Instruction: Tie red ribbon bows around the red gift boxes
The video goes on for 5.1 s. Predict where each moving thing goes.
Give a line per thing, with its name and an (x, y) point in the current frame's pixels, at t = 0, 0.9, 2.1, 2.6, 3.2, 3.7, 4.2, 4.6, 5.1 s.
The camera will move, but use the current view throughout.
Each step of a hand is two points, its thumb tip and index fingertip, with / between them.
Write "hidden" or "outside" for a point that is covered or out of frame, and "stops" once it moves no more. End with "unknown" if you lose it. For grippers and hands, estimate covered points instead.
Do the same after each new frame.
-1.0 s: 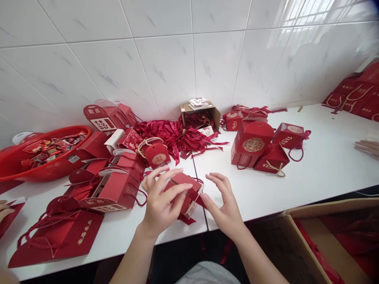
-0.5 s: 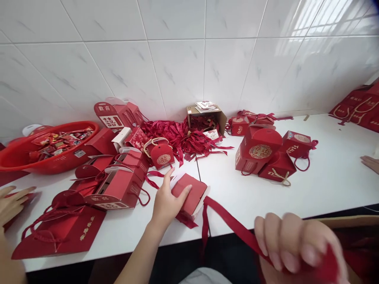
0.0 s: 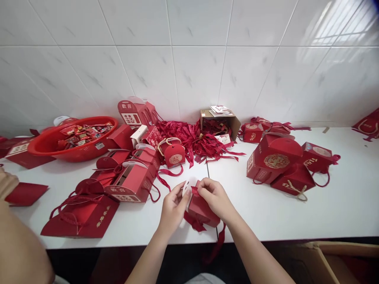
red satin ribbon: (196, 192) (193, 192) (194, 191) (193, 193) (193, 192) (193, 192) (199, 195) (207, 193) (206, 199)
left hand: (190, 189)/(189, 182) (184, 193)/(191, 185) (191, 201)/(190, 188) (183, 186)/(189, 193) (188, 185)/(187, 196) (188, 187)/(187, 197) (179, 191)/(177, 200) (173, 190)/(174, 191) (190, 192)/(184, 192)
right hand: (198, 189)/(200, 194) (192, 192)/(194, 197) (194, 196)/(201, 193) (192, 194)/(200, 190) (191, 192)/(197, 189) (190, 191)/(197, 189) (202, 182)/(208, 183) (228, 193)/(224, 194) (228, 195)/(233, 192)

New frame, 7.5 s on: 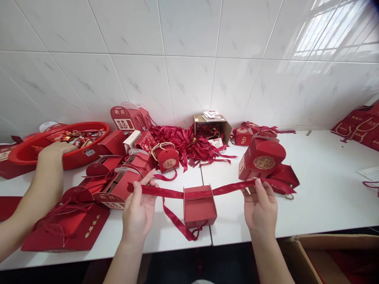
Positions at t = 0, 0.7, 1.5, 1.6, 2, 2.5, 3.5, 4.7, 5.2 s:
small red gift box with cord handle: (199, 207) (199, 207) (199, 207) (199, 207) (199, 207) (199, 207) (206, 205) (206, 217) (205, 216)
red satin ribbon: (198, 194) (198, 202) (212, 167) (213, 170) (207, 183) (194, 176) (206, 197) (205, 206) (205, 208)
left hand: (138, 180)/(151, 172) (178, 149)/(184, 150) (213, 176)/(202, 158) (213, 177)/(202, 159) (210, 186)/(208, 168) (187, 170)/(195, 163) (194, 197)/(191, 195) (197, 211)/(209, 205) (201, 207)/(208, 212)
right hand: (255, 180)/(257, 179) (236, 150)/(235, 152) (218, 163)/(208, 158) (219, 169)/(206, 164) (215, 169)/(207, 174) (213, 176)/(200, 176) (217, 195)/(216, 189) (204, 209)/(205, 215) (211, 214)/(208, 214)

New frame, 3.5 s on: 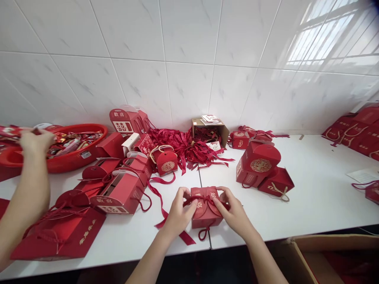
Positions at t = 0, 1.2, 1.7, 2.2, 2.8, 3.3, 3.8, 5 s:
small red gift box with cord handle: (205, 207) (206, 219) (205, 218) (203, 213) (215, 219) (322, 169) (311, 155) (311, 155)
red satin ribbon: (205, 200) (205, 208) (205, 210) (201, 206) (214, 208) (336, 159) (323, 150) (323, 150)
shiny red gift box with gold emblem: (261, 162) (261, 162) (261, 162) (261, 162) (261, 162) (261, 162) (261, 162) (198, 204)
red satin ribbon: (162, 206) (162, 206) (162, 206) (162, 206) (162, 206) (163, 204) (167, 218) (227, 198)
left hand: (193, 200)/(191, 198) (197, 213)/(208, 207) (201, 210)/(208, 215) (196, 199)/(194, 208) (182, 213)/(182, 200) (170, 225)/(173, 217) (192, 231)/(196, 228) (172, 221)/(171, 211)
right hand: (216, 198)/(215, 191) (204, 212)/(204, 217) (210, 217)/(208, 217) (218, 206)/(219, 208) (223, 234)/(228, 201) (317, 170)/(365, 175) (204, 213)/(195, 218) (212, 215)/(227, 184)

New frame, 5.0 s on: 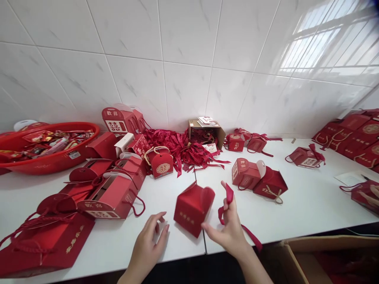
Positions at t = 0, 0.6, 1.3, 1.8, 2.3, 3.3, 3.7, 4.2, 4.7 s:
shiny red gift box with gold emblem: (194, 209) (189, 227) (191, 227) (188, 229) (187, 229) (191, 236) (189, 234) (188, 226) (187, 230)
red satin ribbon: (227, 207) (208, 236) (200, 240) (198, 240) (211, 250) (183, 226) (189, 222) (189, 218) (189, 218)
left hand: (166, 227)/(166, 216) (178, 222)/(194, 215) (179, 229)/(195, 220) (184, 222)/(193, 219) (168, 213)/(171, 209) (167, 216)/(165, 226) (173, 214)/(172, 217) (165, 212)/(162, 214) (156, 213)/(163, 206)
right hand: (208, 220)/(224, 188) (213, 238)/(207, 261) (205, 240)/(202, 268) (201, 234)/(202, 212) (249, 245)/(242, 250) (200, 224)/(195, 211) (209, 236)/(206, 226) (224, 211)/(228, 211) (220, 216)/(211, 224)

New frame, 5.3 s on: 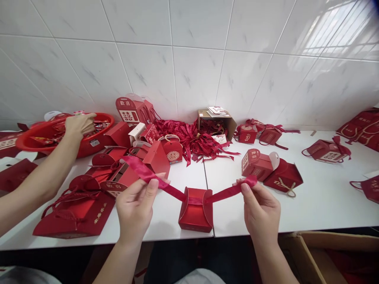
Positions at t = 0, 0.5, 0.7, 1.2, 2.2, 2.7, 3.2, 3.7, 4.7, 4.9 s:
shiny red gift box with gold emblem: (197, 210) (197, 210) (197, 210) (197, 210) (200, 210) (196, 213) (197, 212) (202, 224) (203, 214) (203, 221)
red satin ribbon: (197, 200) (193, 207) (199, 164) (191, 190) (200, 204) (195, 205) (196, 206) (200, 218) (204, 209) (203, 210)
left hand: (156, 180)/(158, 174) (175, 166)/(184, 165) (195, 174)/(188, 168) (188, 176)/(185, 166) (141, 206)/(142, 203) (186, 206)/(179, 198) (187, 203)/(176, 211) (189, 227)/(193, 238) (191, 215)/(207, 207) (194, 211)/(206, 215)
right hand: (241, 186)/(240, 182) (238, 162)/(232, 161) (212, 170)/(208, 165) (210, 187)/(192, 190) (258, 203)/(257, 198) (211, 200)/(207, 192) (215, 205)/(226, 213) (220, 204)/(218, 213) (204, 211)/(201, 213) (208, 219)/(203, 219)

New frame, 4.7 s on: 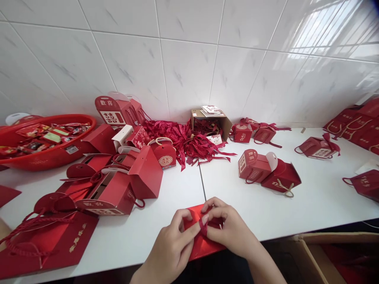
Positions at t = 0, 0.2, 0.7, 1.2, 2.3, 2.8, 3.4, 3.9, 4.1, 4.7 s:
shiny red gift box with gold emblem: (203, 234) (203, 242) (199, 239) (195, 230) (288, 127) (314, 150) stops
red satin ribbon: (203, 228) (202, 229) (197, 227) (191, 224) (285, 115) (319, 143) stops
small red gift box with cord handle: (255, 166) (255, 166) (255, 166) (255, 166) (255, 166) (255, 166) (251, 166) (198, 204) (194, 209) (194, 209)
red satin ribbon: hidden hidden hidden hidden (182, 159) (186, 170) (241, 193) (231, 235) (214, 269) (196, 259)
left hand: (188, 234)/(206, 223) (191, 229)/(206, 233) (191, 224)/(199, 229) (184, 217)/(178, 228) (180, 199)/(180, 189) (194, 188)/(198, 190) (163, 237)/(166, 223) (186, 229)/(183, 207) outside/(218, 261) (199, 245)/(205, 263)
right hand: (204, 228)/(200, 232) (208, 237)/(203, 238) (206, 230)/(199, 234) (218, 220)/(219, 222) (272, 141)/(303, 127) (202, 191)/(193, 193) (252, 150)/(255, 160) (226, 203)/(212, 199) outside (211, 265)/(198, 240)

